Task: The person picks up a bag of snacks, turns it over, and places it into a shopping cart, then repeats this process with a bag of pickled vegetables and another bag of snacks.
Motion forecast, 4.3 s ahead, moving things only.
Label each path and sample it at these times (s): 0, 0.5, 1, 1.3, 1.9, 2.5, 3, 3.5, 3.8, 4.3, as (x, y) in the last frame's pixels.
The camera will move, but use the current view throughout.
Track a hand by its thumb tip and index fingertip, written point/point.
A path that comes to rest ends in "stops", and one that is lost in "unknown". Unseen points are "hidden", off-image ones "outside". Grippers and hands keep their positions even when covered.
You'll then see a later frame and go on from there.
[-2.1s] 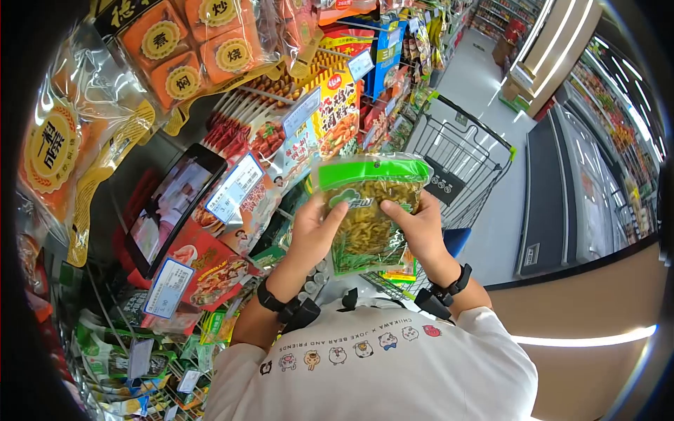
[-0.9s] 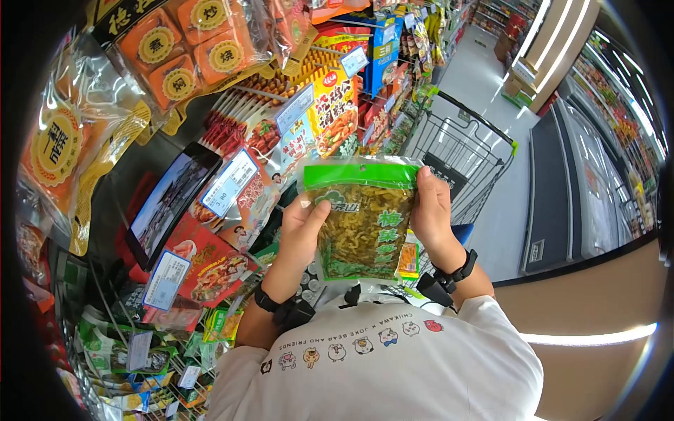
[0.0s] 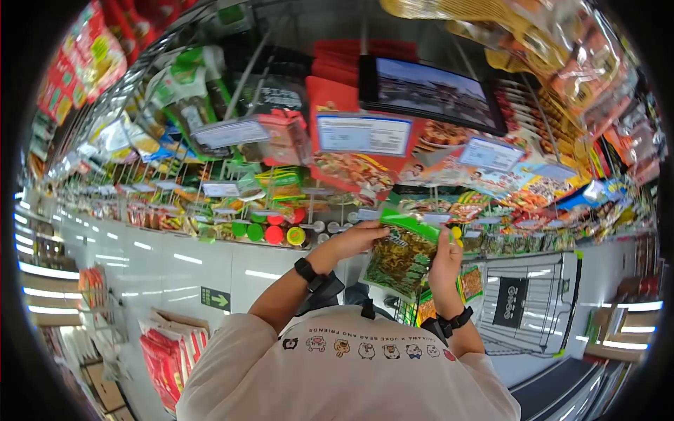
green-topped bag of pickled vegetables: (401, 254) (325, 248) (319, 216) (319, 207) (318, 198) (319, 195) (316, 197) hidden hidden hidden
left hand: (390, 227)/(398, 227) (304, 237)/(309, 238) (307, 217)/(304, 211) (305, 206)/(305, 198) (303, 194)/(302, 188) (303, 187)/(304, 176) (304, 180)/(308, 176) (306, 169)/(309, 171) (314, 175)/(316, 173) (317, 172)/(318, 170)
right hand: (444, 234)/(437, 252) (337, 227)/(341, 243) (338, 205)/(340, 206) (339, 193)/(337, 195) (336, 179)/(338, 174) (337, 203)/(337, 196) (331, 193)/(335, 187) (343, 185)/(339, 185) (335, 182)/(330, 177) (335, 179)/(327, 174)

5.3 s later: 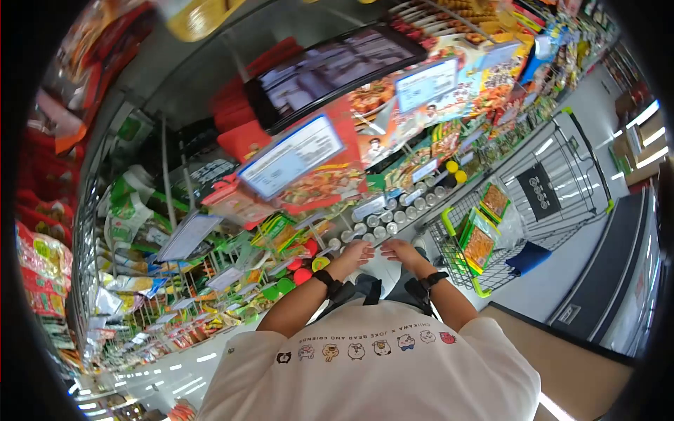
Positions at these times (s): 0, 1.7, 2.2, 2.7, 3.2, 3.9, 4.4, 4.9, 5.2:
green and yellow pouch of orange pickles: (478, 242) (478, 244) (483, 244) (507, 212) (509, 171) (513, 165) (511, 175) (500, 212) (425, 215)
left hand: (368, 242)/(372, 246) (480, 233)/(479, 235) (485, 248)/(482, 247) (504, 211)/(503, 213) (488, 193)/(493, 174) (485, 184)/(493, 167) (485, 181)/(492, 156) (471, 215)/(480, 218) (409, 239)/(415, 222)
right hand: (391, 242)/(383, 245) (473, 259)/(476, 257) (488, 243)/(481, 250) (525, 215)/(516, 211) (537, 191)/(542, 185) (547, 189)/(537, 172) (532, 176)/(515, 159) (509, 179)/(502, 172) (442, 213)/(439, 206)

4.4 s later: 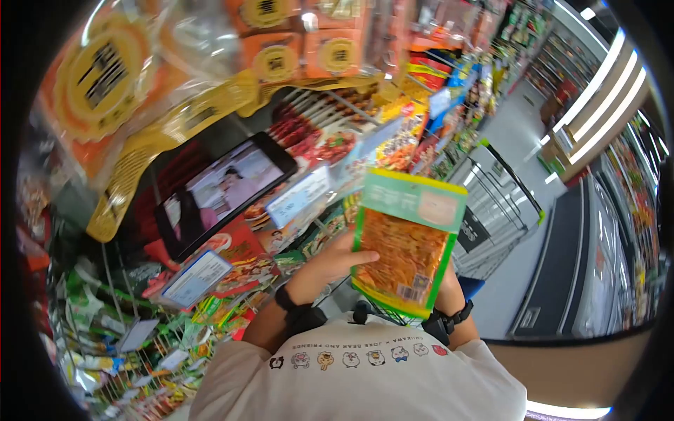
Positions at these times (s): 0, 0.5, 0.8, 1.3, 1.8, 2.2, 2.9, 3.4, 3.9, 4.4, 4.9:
green and yellow pouch of orange pickles: (406, 243) (411, 270) (341, 283) (272, 328) (235, 328) (223, 330) (224, 329) (207, 315) hidden hidden hidden
left hand: (377, 257)/(385, 230) (385, 277)/(395, 276) (332, 305)/(335, 289) (261, 342)/(263, 340) (220, 349)/(218, 341) (216, 347)/(216, 341) (211, 341)/(213, 335) (203, 336)/(203, 329) (197, 327)/(197, 320) (219, 339)/(216, 330) (247, 345)/(254, 346)
right hand: (428, 240)/(412, 226) (413, 241)/(404, 236) (354, 281)/(351, 275) (275, 325)/(274, 318) (240, 324)/(237, 316) (228, 328)/(226, 321) (231, 325)/(229, 323) (218, 307)/(218, 303) (219, 301)/(224, 299) (221, 314)/(228, 312) (276, 330)/(279, 328)

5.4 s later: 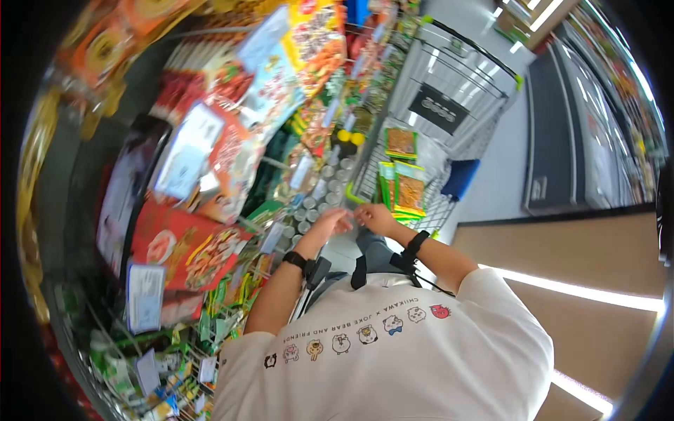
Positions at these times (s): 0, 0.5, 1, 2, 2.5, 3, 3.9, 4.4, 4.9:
green and yellow pouch of orange pickles: (409, 189) (409, 189) (410, 185) (408, 144) (336, 244) (303, 303) (306, 236) (286, 292) (254, 317)
left hand: (344, 212)/(351, 216) (397, 184)/(396, 187) (394, 183)/(391, 186) (390, 144)/(390, 136) (297, 277)/(281, 236) (266, 322)/(258, 291) (295, 276)/(300, 273) (270, 324)/(271, 322) (249, 338)/(244, 332)
right hand: (361, 214)/(358, 215) (423, 189)/(427, 190) (422, 178)/(431, 183) (431, 142)/(433, 147) (399, 248)/(405, 250) (340, 272)/(316, 260) (306, 228)/(313, 224) (284, 282)/(287, 276) (251, 308)/(249, 305)

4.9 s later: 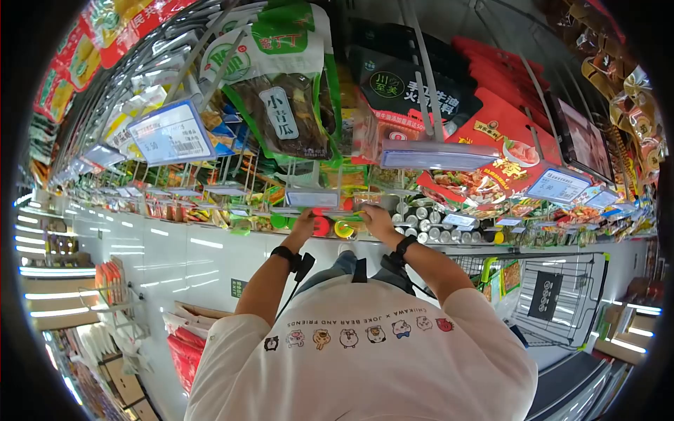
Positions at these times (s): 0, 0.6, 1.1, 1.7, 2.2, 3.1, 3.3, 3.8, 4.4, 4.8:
green and yellow pouch of orange pickles: (345, 217) (343, 201) hidden hidden hidden hidden hidden hidden hidden hidden
green and yellow pouch of orange pickles: (493, 282) (493, 282) (493, 282) (493, 282) (493, 282) (493, 282) (493, 282) (493, 282) (492, 298) (490, 297)
left hand: (315, 218)/(316, 209) (318, 214)/(318, 211) (327, 211)/(332, 200) (320, 200)/(322, 188) (330, 217)/(332, 201) (465, 275)/(465, 278) (500, 297)/(499, 299) (503, 294)/(495, 290) (495, 290)/(489, 289) (493, 292)/(488, 291)
right hand: (363, 214)/(364, 211) (361, 201)/(362, 198) (364, 192)/(364, 189) (360, 169)/(361, 168) (358, 190)/(365, 181) (478, 289)/(476, 285) (504, 310)/(503, 306) (498, 311)/(495, 312) (494, 305)/(486, 311) (489, 308)/(483, 312)

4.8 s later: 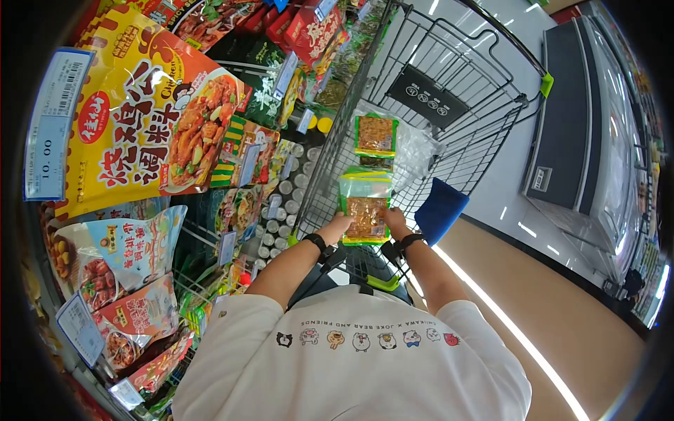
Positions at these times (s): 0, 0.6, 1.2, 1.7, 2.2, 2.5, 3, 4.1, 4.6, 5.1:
green and yellow pouch of orange pickles: (365, 212) (368, 200) (339, 279) (301, 281) (275, 301) (250, 324) (234, 340) (208, 334) stops
left hand: (354, 218)/(354, 216) (344, 215)/(343, 206) (294, 341)/(295, 319) (255, 330)/(252, 303) (254, 322)/(263, 309) (235, 363)/(250, 346) (245, 349)/(250, 342) (234, 350)/(232, 344) (228, 358)/(225, 353) (224, 358)/(217, 351)
right hand: (385, 208)/(390, 210) (404, 207)/(401, 204) (426, 309)/(423, 308) (382, 327)/(378, 326) (234, 298)/(215, 264) (232, 310)/(234, 309) (235, 352)/(232, 351) (217, 344)/(216, 344) (214, 345)/(212, 343) (213, 341)/(211, 340)

